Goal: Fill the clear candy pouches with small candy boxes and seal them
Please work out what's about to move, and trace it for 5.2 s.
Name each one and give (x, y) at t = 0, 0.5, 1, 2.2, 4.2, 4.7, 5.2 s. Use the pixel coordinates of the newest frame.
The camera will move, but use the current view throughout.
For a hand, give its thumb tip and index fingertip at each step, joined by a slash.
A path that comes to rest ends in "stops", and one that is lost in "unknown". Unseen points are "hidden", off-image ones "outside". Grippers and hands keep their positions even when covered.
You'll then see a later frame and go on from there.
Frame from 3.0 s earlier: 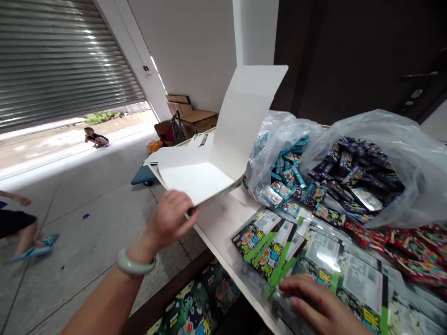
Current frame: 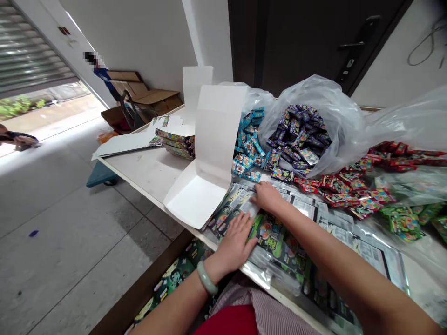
black and green printed candy package: (269, 231) (266, 218) (306, 208) hidden hidden hidden (316, 302)
left hand: (257, 241)/(255, 220) (264, 202)/(265, 200) (301, 213)/(302, 198) unknown
right hand: (252, 199)/(254, 192) (294, 184)/(290, 177) (322, 211)/(317, 211) (337, 227)/(346, 197) unknown

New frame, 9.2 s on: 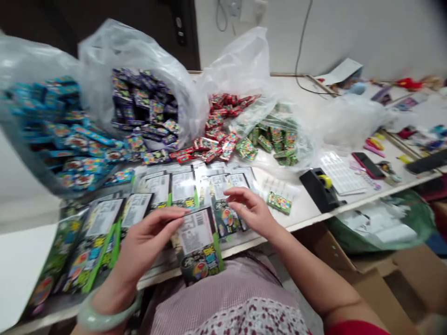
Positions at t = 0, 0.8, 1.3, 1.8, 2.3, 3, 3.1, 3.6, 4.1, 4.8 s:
black and green printed candy package: (198, 246) (205, 241) (192, 256) (194, 251) (164, 211) (187, 199) (170, 209) (183, 205) (184, 210) (159, 207)
small green candy packet: hidden hidden hidden (245, 149) (245, 149) (220, 180) (205, 193) (227, 178) (217, 202) hidden
left hand: (184, 221)/(186, 218) (191, 217)/(192, 214) (184, 227)/(188, 225) (190, 223)/(183, 214) (118, 197)/(122, 184) (165, 207)/(164, 197) (196, 207)/(194, 194) (192, 221)/(176, 182) (168, 230)/(170, 191) (155, 227)/(139, 191)
right hand: (236, 201)/(231, 195) (291, 188)/(292, 192) (188, 218)/(198, 219) (189, 217)/(195, 214) (249, 146)/(248, 148) (227, 168)/(229, 167) (215, 180)/(213, 178) (226, 194)/(229, 164) (224, 214)/(208, 195) (229, 154)/(232, 149)

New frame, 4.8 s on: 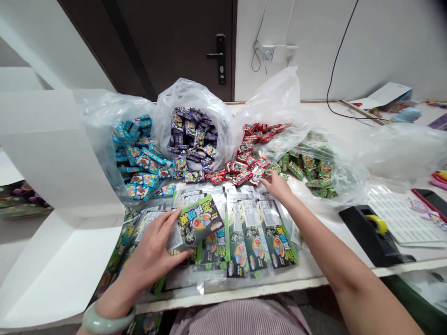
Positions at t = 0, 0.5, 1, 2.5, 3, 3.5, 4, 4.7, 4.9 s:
black and green printed candy package: (196, 224) (199, 220) (209, 227) (169, 233) (173, 237) (184, 243) (188, 244) (158, 259) (149, 265)
small red candy packet: (259, 171) (254, 182) (232, 218) hidden hidden hidden hidden hidden hidden
small purple candy packet: hidden hidden hidden (223, 202) (218, 216) (216, 228) (215, 230) hidden hidden
left hand: (190, 243)/(183, 208) (193, 242)/(182, 207) (200, 253)/(190, 214) (170, 255)/(147, 223) (174, 262)/(155, 227) (181, 267)/(168, 227) (186, 270)/(172, 228) (162, 290)/(127, 250) (156, 292)/(120, 255)
right hand: (259, 178)/(262, 173) (257, 184)/(258, 167) (233, 216)/(230, 197) (226, 211)/(218, 193) (225, 232)/(209, 206) (222, 241)/(199, 217) (219, 248)/(197, 212) (149, 187)/(153, 183) (143, 189)/(151, 182)

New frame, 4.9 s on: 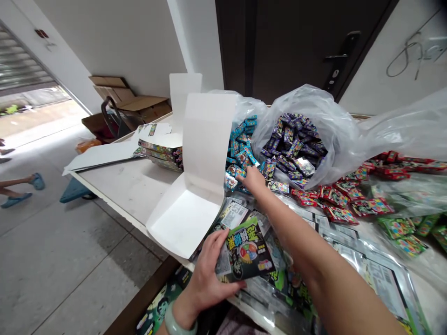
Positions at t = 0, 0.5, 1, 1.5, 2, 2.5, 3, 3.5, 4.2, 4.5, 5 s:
black and green printed candy package: (243, 253) (245, 239) (261, 247) (287, 270) (296, 267) (330, 333) outside outside outside outside outside
small blue candy packet: (242, 182) (303, 229) (322, 241) (335, 275) hidden hidden hidden hidden hidden hidden hidden
left hand: (242, 280)/(229, 231) (244, 264)/(233, 224) (257, 272)/(252, 229) (271, 290)/(274, 242) (285, 291)/(276, 242) (323, 325)/(311, 263) (331, 291)/(332, 276) (338, 293)/(331, 291) (334, 294)/(330, 296) (329, 302)/(336, 301) (331, 310)/(340, 311)
right hand: (237, 176)/(243, 172) (317, 228)/(303, 225) (319, 254)/(321, 226) (348, 298)/(324, 260) (332, 291)/(326, 257) (358, 306)/(352, 283) (373, 315)/(366, 306) (352, 296)/(355, 304) (362, 321)/(355, 311) (360, 323)/(355, 314) (363, 323)/(359, 317)

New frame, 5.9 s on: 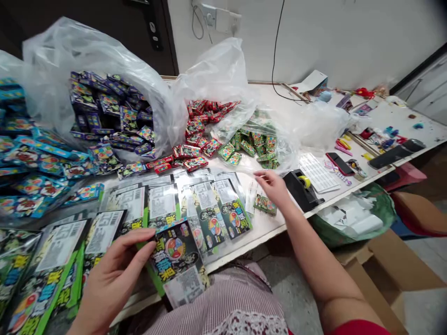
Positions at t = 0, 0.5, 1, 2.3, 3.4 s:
black and green printed candy package: (177, 263) (180, 261) (172, 278) hidden outside
left hand: (149, 244)/(150, 237) (154, 242)/(154, 233) (162, 243)/(163, 241) unknown
right hand: (253, 182)/(249, 180) (267, 188)/(268, 190) (177, 233)/(185, 234) (166, 215)/(173, 215) (142, 208)/(153, 197)

